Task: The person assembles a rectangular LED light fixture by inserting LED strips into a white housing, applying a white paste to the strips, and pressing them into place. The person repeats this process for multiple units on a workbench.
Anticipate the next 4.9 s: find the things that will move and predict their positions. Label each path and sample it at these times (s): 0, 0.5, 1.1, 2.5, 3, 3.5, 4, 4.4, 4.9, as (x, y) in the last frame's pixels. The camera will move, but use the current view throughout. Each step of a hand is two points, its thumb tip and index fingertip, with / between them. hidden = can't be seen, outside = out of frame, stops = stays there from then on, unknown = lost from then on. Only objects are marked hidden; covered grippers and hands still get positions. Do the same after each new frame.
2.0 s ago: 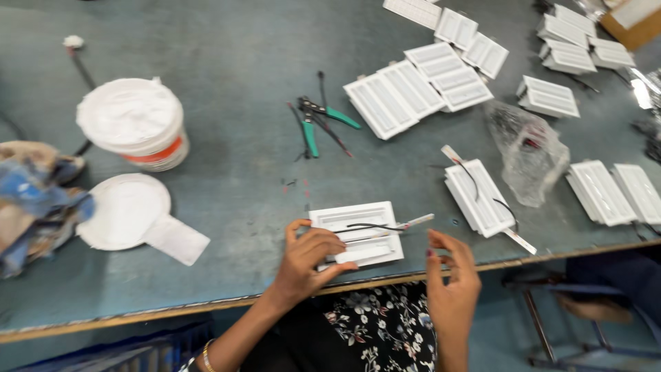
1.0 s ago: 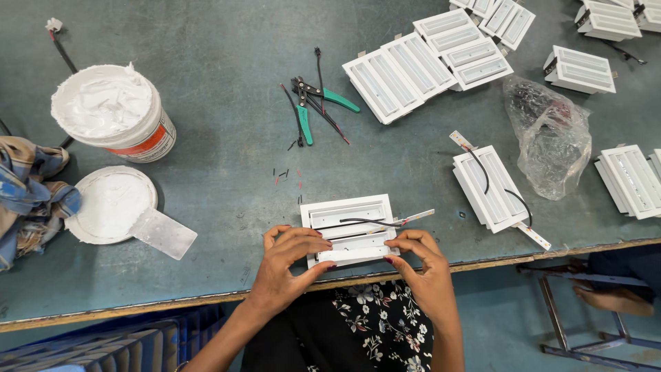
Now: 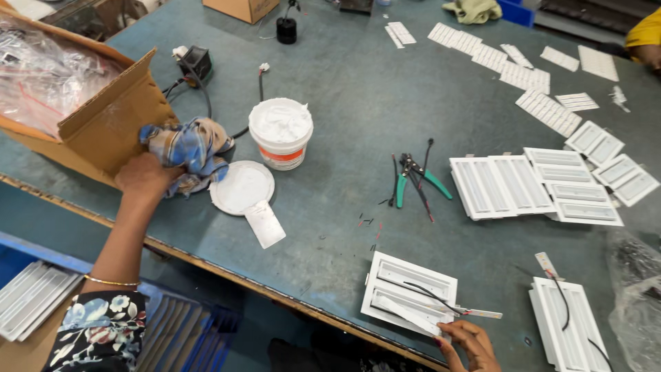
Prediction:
left hand: (193, 166)/(160, 165) (178, 177)/(176, 165) (162, 174)/(176, 159) (352, 310)/(374, 293) (361, 315)/(370, 294) (365, 308)/(367, 292) (360, 309)/(364, 292) (370, 309)/(376, 287) (382, 310)/(384, 300)
right hand: (441, 340)/(442, 327) (442, 329)/(447, 317) (450, 332)/(452, 321) (444, 345)/(439, 340) (444, 328)/(437, 336) (435, 325)/(434, 334) (424, 332)/(428, 315) stops

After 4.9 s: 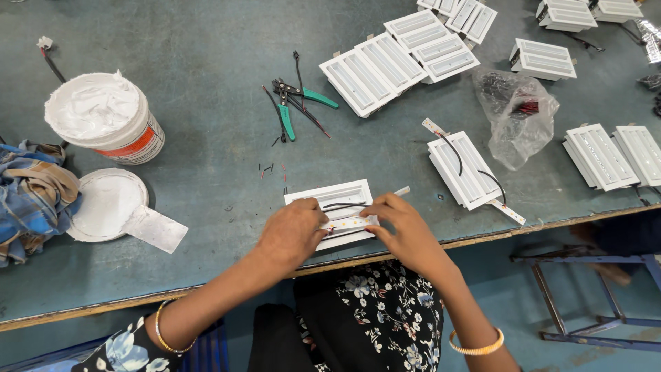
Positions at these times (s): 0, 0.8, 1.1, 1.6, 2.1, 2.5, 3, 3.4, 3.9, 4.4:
white rectangular light housing: (330, 215) (326, 220) (325, 220) (324, 220) (322, 220) (324, 233) (324, 246) (325, 241) (323, 240) (320, 236)
LED strip with black wire: (339, 225) (336, 229) (335, 229) (334, 229) (334, 229) (336, 244) (338, 256) (339, 253) (338, 252) (337, 248)
left hand: (326, 233)/(324, 224) (325, 235)/(318, 227) (323, 237)/(316, 230) (326, 236)/(317, 231) (323, 234)/(312, 229) (324, 250)/(319, 240) (326, 264)/(321, 255) (328, 261)/(321, 253) (326, 265)/(324, 256) (318, 263)/(319, 248)
right hand: (368, 229)/(366, 216) (367, 248)/(385, 239) (366, 249)/(384, 241) (363, 255)/(379, 247) (358, 260)/(370, 253) (359, 277)/(358, 264) (353, 280)/(355, 273) (350, 284)/(354, 280) (347, 275)/(348, 273) (346, 271)/(348, 273)

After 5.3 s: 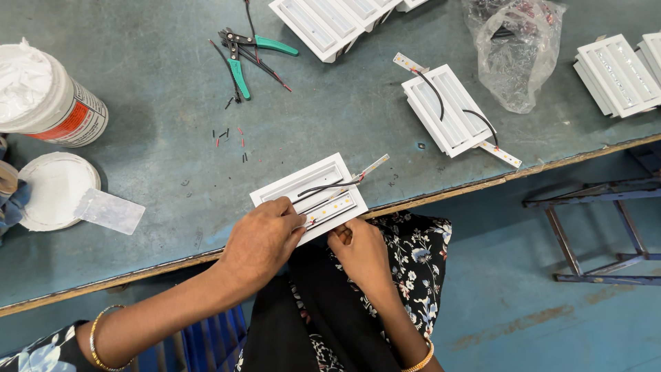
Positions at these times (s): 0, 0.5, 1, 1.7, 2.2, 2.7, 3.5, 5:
white rectangular light housing: (309, 202) (307, 202) (306, 203) (304, 204) (305, 206) (307, 213) (311, 214) (324, 210)
left hand: (303, 232)/(301, 222) (293, 234)/(300, 223) (299, 232)/(303, 218) (296, 232)/(310, 214) (297, 234)/(312, 216) (300, 240)/(313, 227) (297, 241)/(318, 225) (327, 214)/(323, 166)
right hand: (330, 232)/(336, 233) (328, 234)/(333, 235) (327, 237)/(331, 233) (324, 238)/(329, 234) (326, 246)/(331, 243) (319, 242)/(317, 236) (328, 245)/(326, 249) (310, 266)/(316, 240)

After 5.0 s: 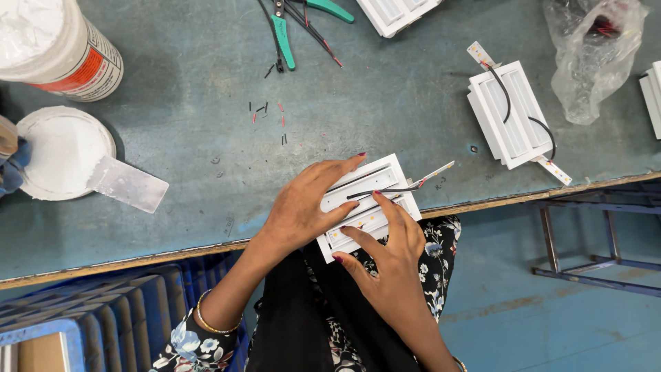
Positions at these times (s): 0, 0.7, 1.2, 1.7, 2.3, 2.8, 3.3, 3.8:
white rectangular light housing: (365, 208) (364, 208) (364, 200) (370, 194) (368, 194) (365, 183) (363, 188) (363, 188)
LED strip with black wire: (370, 226) (368, 225) (369, 217) (370, 210) (367, 210) (359, 204) stops
left hand: (357, 206)/(361, 155) (360, 206)/(366, 156) (368, 196)/(376, 143) (381, 188)/(387, 138) (367, 249)/(344, 158) (360, 219)/(346, 143) (298, 183)/(270, 125) (212, 175)/(167, 126)
right hand: (336, 258)/(343, 231) (358, 254)/(355, 232) (375, 239)/(360, 219) (386, 237)/(369, 214) (410, 238)/(396, 197) (425, 219)/(431, 178) (345, 181)/(332, 146) (395, 198)/(389, 161)

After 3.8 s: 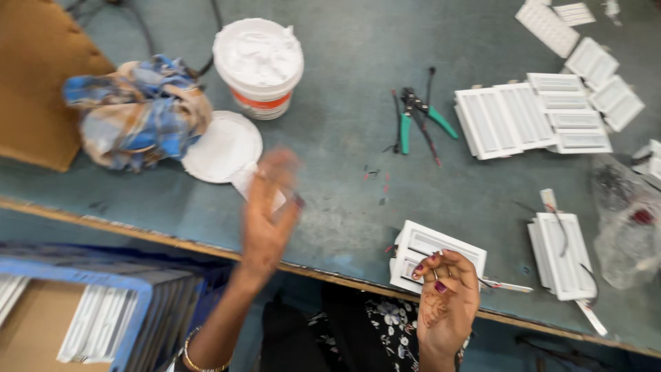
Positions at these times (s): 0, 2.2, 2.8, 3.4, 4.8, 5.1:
white rectangular light housing: (438, 267) (438, 267) (438, 267) (438, 267) (389, 275) (405, 280)
LED strip with black wire: (413, 273) (413, 273) (413, 273) (413, 273) (413, 273) (448, 293)
blue and tan plaid cloth: (139, 114) (455, 133) (376, 156) (365, 118) (356, 144) (356, 144)
left hand: (299, 207)/(285, 157) (452, 24)/(454, 9) (363, 108)/(366, 112) (344, 96)/(350, 78) (381, 244)/(364, 234) (380, 246)/(372, 242)
right hand: (440, 289)/(444, 255) (500, 111)/(524, 76) (361, 158)/(351, 149) (469, 245)/(461, 226) (389, 301)/(387, 287) (412, 298)/(427, 275)

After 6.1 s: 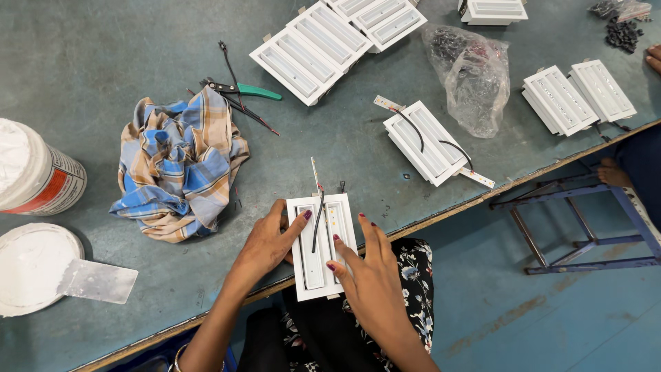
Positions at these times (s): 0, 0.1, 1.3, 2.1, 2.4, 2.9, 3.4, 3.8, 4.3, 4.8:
white rectangular light housing: (323, 247) (323, 247) (353, 245) (351, 231) (347, 233) (341, 220) (343, 229) (340, 227) (340, 214) (341, 215)
LED strip with black wire: (337, 241) (337, 242) (363, 245) stops
LED strip with black wire: (316, 177) (316, 177) (316, 177) (319, 252) (328, 233) (323, 257) (323, 226) (313, 233) (327, 224) (336, 227)
left hand: (307, 215)/(296, 216) (307, 214)/(295, 218) (315, 233)/(312, 233) (313, 258)/(327, 239) (314, 238)/(320, 215) (324, 252)/(323, 244) (315, 233)/(315, 233) (314, 230)/(313, 221) (331, 231)/(334, 217) (332, 231)/(337, 221)
right hand: (331, 264)/(338, 242) (326, 266)/(338, 241) (393, 258)/(383, 243) (395, 238)/(385, 228) (388, 241)/(378, 228) (375, 241)/(374, 227) (355, 265)/(359, 259) (335, 272)/(335, 259) (371, 244)/(390, 223) (350, 244)/(350, 223)

